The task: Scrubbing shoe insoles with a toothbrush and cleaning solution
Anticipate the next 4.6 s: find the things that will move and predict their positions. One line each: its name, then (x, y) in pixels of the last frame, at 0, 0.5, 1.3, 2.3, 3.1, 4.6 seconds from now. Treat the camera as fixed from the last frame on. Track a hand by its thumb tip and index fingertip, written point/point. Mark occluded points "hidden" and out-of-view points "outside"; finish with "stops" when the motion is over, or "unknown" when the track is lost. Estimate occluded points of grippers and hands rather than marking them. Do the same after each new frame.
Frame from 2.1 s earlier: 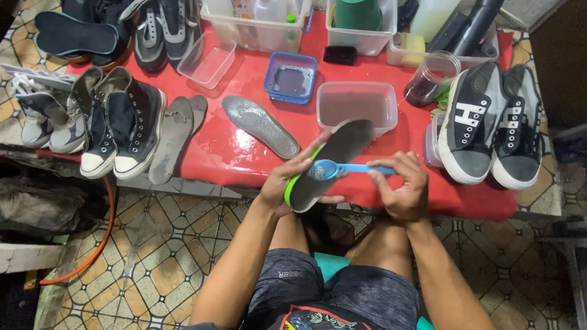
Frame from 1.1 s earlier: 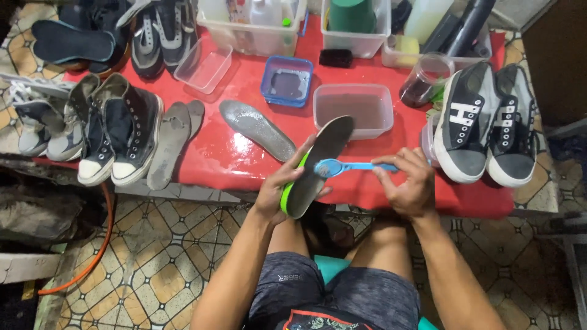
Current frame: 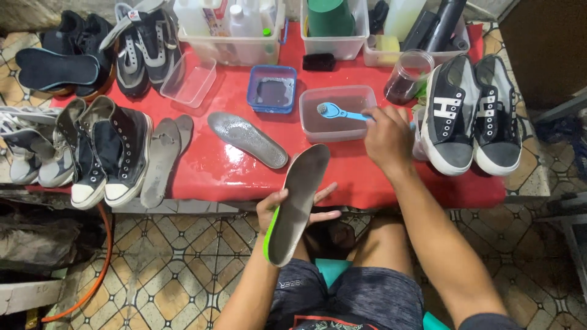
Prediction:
grey insole with green heel: (296, 203) (294, 194) (291, 208) (292, 207) (289, 186) (292, 195)
blue scrubbing brush: (356, 116) (330, 173) (341, 167) (338, 170) (358, 108) (351, 172)
left hand: (282, 192)/(308, 168) (283, 190)/(299, 165) (279, 205)/(295, 154) (273, 207)/(291, 154) (260, 168)/(288, 150) (275, 190)/(296, 150)
right hand: (368, 122)/(364, 113) (346, 177)/(341, 171) (354, 171)/(350, 168) (350, 174)/(348, 171) (374, 114)/(365, 107) (367, 177)/(366, 173)

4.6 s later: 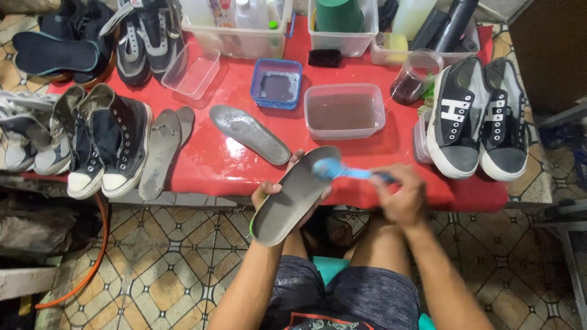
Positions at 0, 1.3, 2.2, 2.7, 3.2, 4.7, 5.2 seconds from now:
grey insole with green heel: (295, 195) (307, 191) (307, 195) (306, 195) (304, 194) (286, 192) (284, 183)
blue scrubbing brush: (356, 173) (389, 213) (377, 224) (377, 225) (376, 228) (370, 120) (360, 140)
left hand: (278, 190)/(301, 149) (290, 196)/(310, 149) (293, 196)/(313, 149) (289, 195)/(312, 149) (283, 194)/(311, 146) (257, 193)/(294, 137) (262, 181)/(285, 135)
right hand: (372, 179)/(371, 175) (327, 198)/(329, 188) (327, 200)/(316, 197) (327, 199)/(315, 196) (325, 197)/(313, 193) (387, 134)/(387, 122) (379, 147)/(375, 135)

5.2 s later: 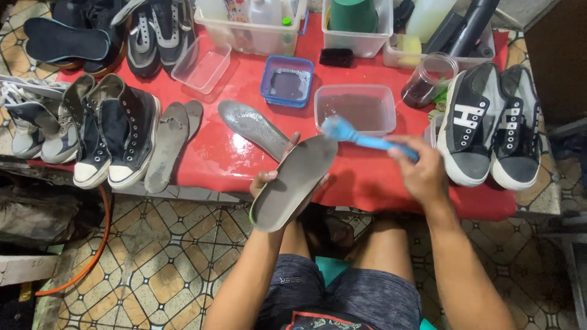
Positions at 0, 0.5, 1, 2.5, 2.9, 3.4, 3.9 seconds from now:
grey insole with green heel: (293, 182) (299, 190) (298, 203) (290, 199) (287, 200) (295, 209) (297, 211)
blue scrubbing brush: (371, 142) (342, 194) (357, 172) (362, 168) (352, 189) (361, 169) (353, 171)
left hand: (272, 179)/(296, 134) (281, 184)/(306, 141) (282, 200)/(311, 150) (278, 189)/(301, 145) (267, 192)/(295, 148) (282, 199)/(307, 148) (284, 198)/(308, 150)
right hand: (391, 150)/(387, 138) (359, 195)/(356, 189) (373, 177)/(372, 174) (379, 175)/(380, 170) (370, 192)/(367, 184) (378, 178)/(373, 171) (370, 178)/(367, 173)

